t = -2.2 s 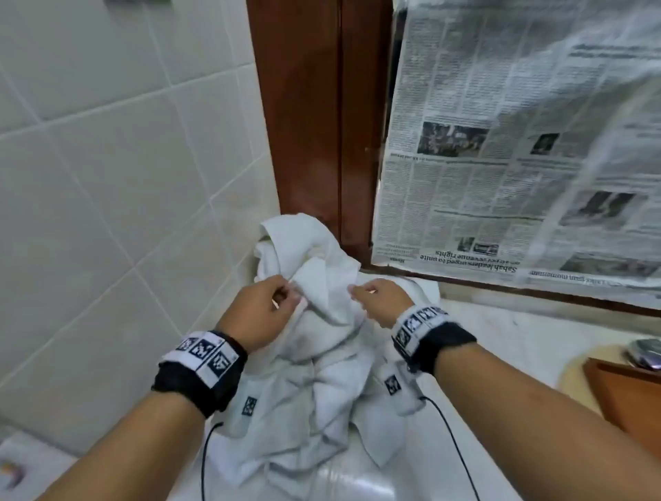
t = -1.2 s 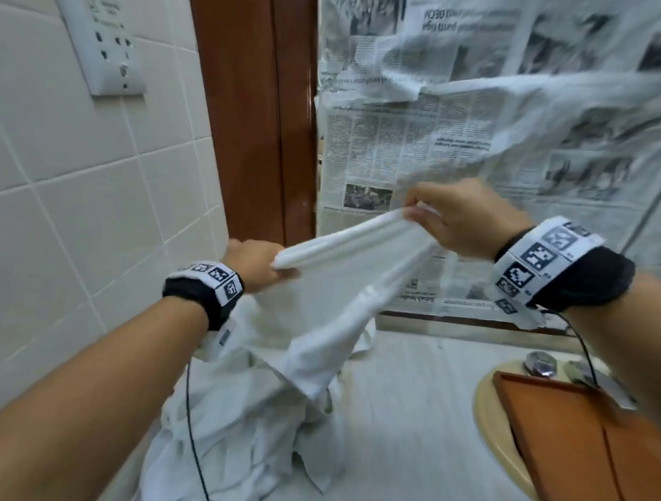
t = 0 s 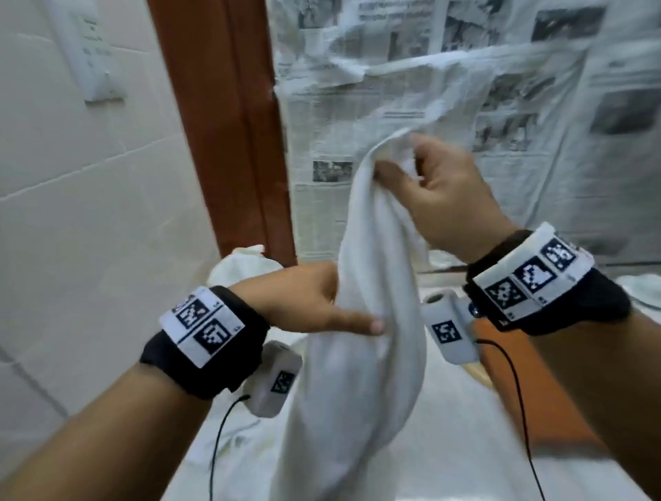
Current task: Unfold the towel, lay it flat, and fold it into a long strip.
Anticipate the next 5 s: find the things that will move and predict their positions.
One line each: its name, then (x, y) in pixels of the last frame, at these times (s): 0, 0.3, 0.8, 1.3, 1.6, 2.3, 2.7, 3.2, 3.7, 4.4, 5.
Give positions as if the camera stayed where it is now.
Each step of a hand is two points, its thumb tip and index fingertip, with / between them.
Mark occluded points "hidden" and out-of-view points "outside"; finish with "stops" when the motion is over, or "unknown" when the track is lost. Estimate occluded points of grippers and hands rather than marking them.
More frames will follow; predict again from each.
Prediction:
white hand towel: (364, 341) (446, 372) (463, 417) outside outside (434, 419) (391, 395) (386, 392) (392, 409) (422, 438) (417, 440)
left hand: (388, 330)/(376, 323) (436, 270)/(446, 274) (422, 307)/(415, 322) outside outside (342, 339)/(353, 335) (357, 330)/(332, 325) (361, 334)/(339, 312) (362, 403)/(342, 374) outside/(385, 492) (381, 488)/(370, 468)
right hand: (377, 162)/(375, 167) (448, 264)/(452, 257) (571, 371)/(562, 378) outside outside (488, 314)/(486, 314) (402, 313)/(414, 290) (384, 354)/(394, 322) (406, 418)/(408, 383) outside/(477, 486) (472, 498)/(473, 451)

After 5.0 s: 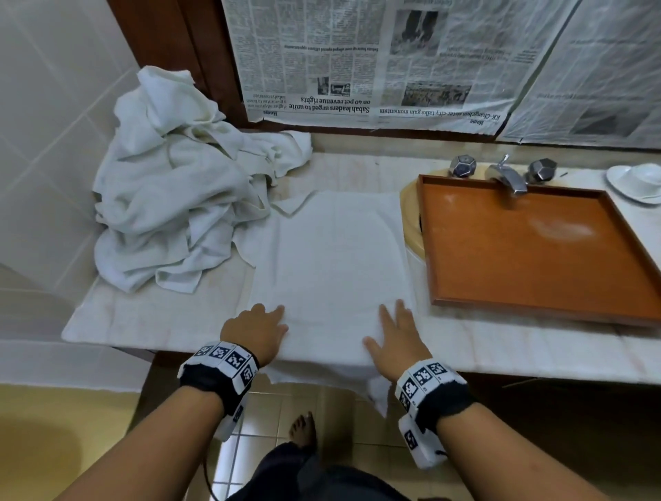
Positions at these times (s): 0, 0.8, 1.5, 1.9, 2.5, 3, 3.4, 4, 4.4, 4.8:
white hand towel: (330, 289) (321, 278) (317, 278) (321, 280) (324, 257) (320, 258) (319, 266) (316, 268) (313, 269) (320, 271)
left hand: (285, 321)/(282, 307) (306, 280)/(301, 255) (258, 242)/(252, 246) (317, 254)/(300, 216) (315, 207)/(305, 183) (296, 193)/(281, 174) (295, 215)/(287, 197) (306, 277)/(307, 254) (295, 291)/(290, 258) (296, 293)/(290, 261)
right hand: (366, 336)/(382, 303) (348, 292)/(358, 260) (331, 283)/(350, 247) (323, 278)/(345, 239) (339, 203)/(352, 183) (356, 201)/(373, 183) (355, 226)/(366, 206) (331, 279)/(337, 247) (345, 306)/(356, 270) (408, 335)/(428, 297)

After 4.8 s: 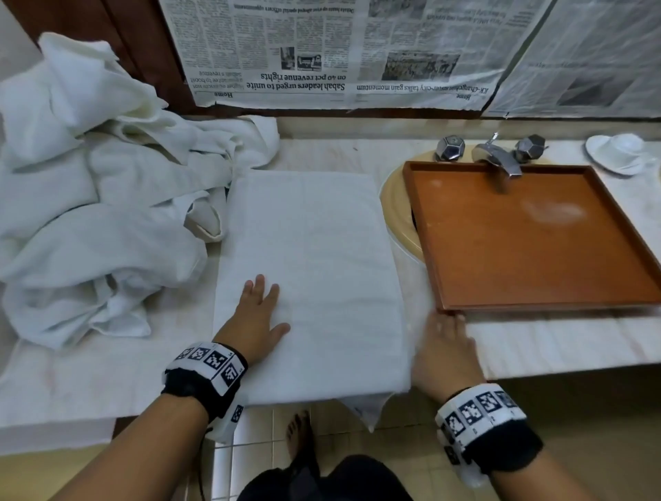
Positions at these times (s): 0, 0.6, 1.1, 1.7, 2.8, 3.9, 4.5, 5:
white hand towel: (310, 289) (321, 299) (328, 310) (319, 311) (310, 300) (309, 284) (309, 274) (309, 277)
left hand: (286, 320)/(273, 280) (291, 379)/(273, 349) (294, 379)/(272, 349) (290, 383)/(273, 349) (283, 347)/(268, 306) (282, 236)/(270, 215) (284, 206)/(277, 184) (281, 258)/(273, 245)
right hand: (418, 353)/(435, 306) (393, 408)/(377, 356) (446, 426)/(433, 407) (447, 396)/(443, 386) (344, 330)/(351, 295) (323, 236)/(323, 207) (332, 204)/(342, 176) (335, 219)/(357, 190)

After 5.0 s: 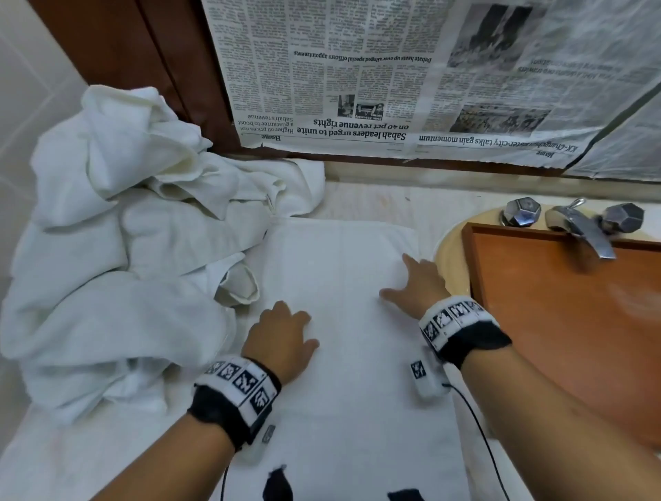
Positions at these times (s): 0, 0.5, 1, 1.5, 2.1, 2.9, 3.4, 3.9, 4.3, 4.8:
white hand towel: (346, 356) (345, 381) (356, 409) (295, 430) (300, 400) (317, 387) (316, 388) (317, 391) (316, 393) (316, 397)
left hand: (317, 336)/(308, 314) (287, 417)/(281, 368) (288, 460)/(290, 421) (248, 414)/(291, 422) (265, 384)/(255, 374) (287, 322)/(280, 340) (286, 315)/(281, 326) (286, 323)/(287, 322) (284, 321)/(288, 320) (268, 452)/(254, 452)
right hand: (380, 288)/(408, 253) (433, 454)/(468, 411) (469, 475)/(462, 442) outside/(272, 457) (340, 344)/(302, 317) (359, 278)/(364, 283) (358, 279)/(359, 283) (332, 270)/(316, 271) (341, 313)/(330, 297) (320, 359)/(335, 302)

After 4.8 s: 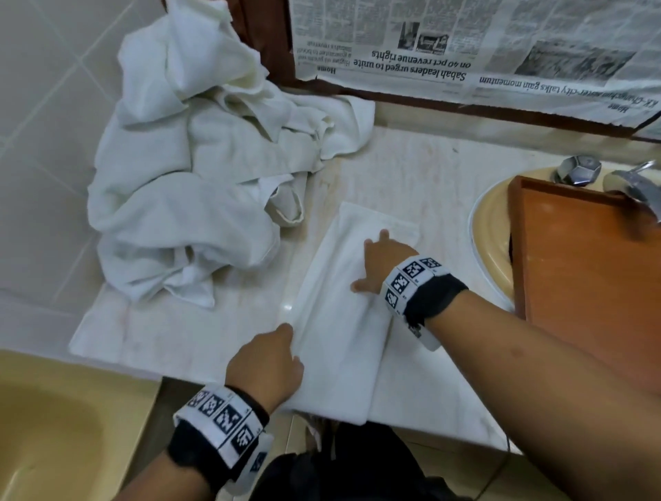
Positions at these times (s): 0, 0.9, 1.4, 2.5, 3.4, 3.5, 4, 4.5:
white hand towel: (346, 315) (346, 320) (355, 307) (387, 269) (382, 276) (389, 265) (384, 265) (390, 292)
left hand: (300, 350)/(287, 348) (285, 364)/(298, 352) (348, 322)/(346, 278) (388, 254)/(380, 256) (366, 287)/(373, 263) (356, 342)/(359, 316) (336, 393)/(333, 336) (339, 424)/(332, 418)
right hand: (352, 284)/(371, 238) (354, 284)/(358, 238) (357, 223)/(368, 212) (419, 233)/(423, 214) (390, 375)/(397, 332) (391, 357)/(401, 314) (394, 367)/(387, 340) (414, 431)/(406, 410)

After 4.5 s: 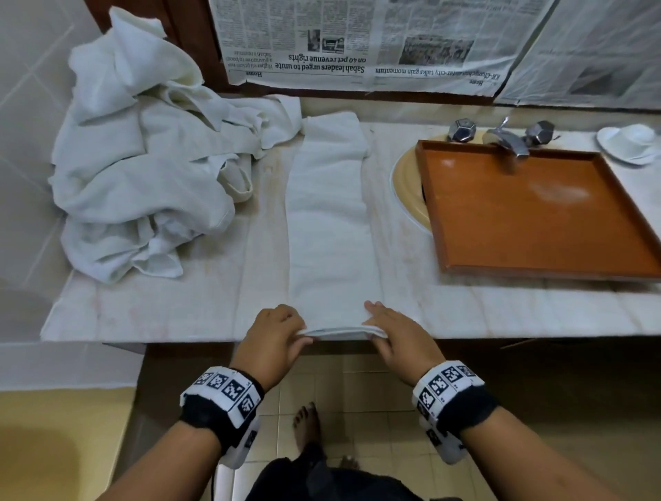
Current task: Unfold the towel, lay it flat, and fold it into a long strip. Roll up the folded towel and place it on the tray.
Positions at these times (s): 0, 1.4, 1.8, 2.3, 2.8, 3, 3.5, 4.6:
white hand towel: (330, 227) (353, 276) (345, 259) (344, 243) (346, 238) (347, 229) (345, 230) (343, 237)
left hand: (309, 343)/(302, 339) (322, 347)/(325, 357) (327, 283)/(321, 277) (326, 241)/(321, 244) (322, 234)/(315, 227) (324, 204)/(320, 195) (320, 225)/(310, 220) (309, 176)/(304, 178)
right hand: (369, 332)/(361, 320) (381, 341)/(384, 351) (367, 272)/(384, 278) (374, 249)/(384, 251) (376, 233)/(378, 228) (381, 206)/(375, 200) (377, 220)/(377, 211) (367, 182)/(370, 187)

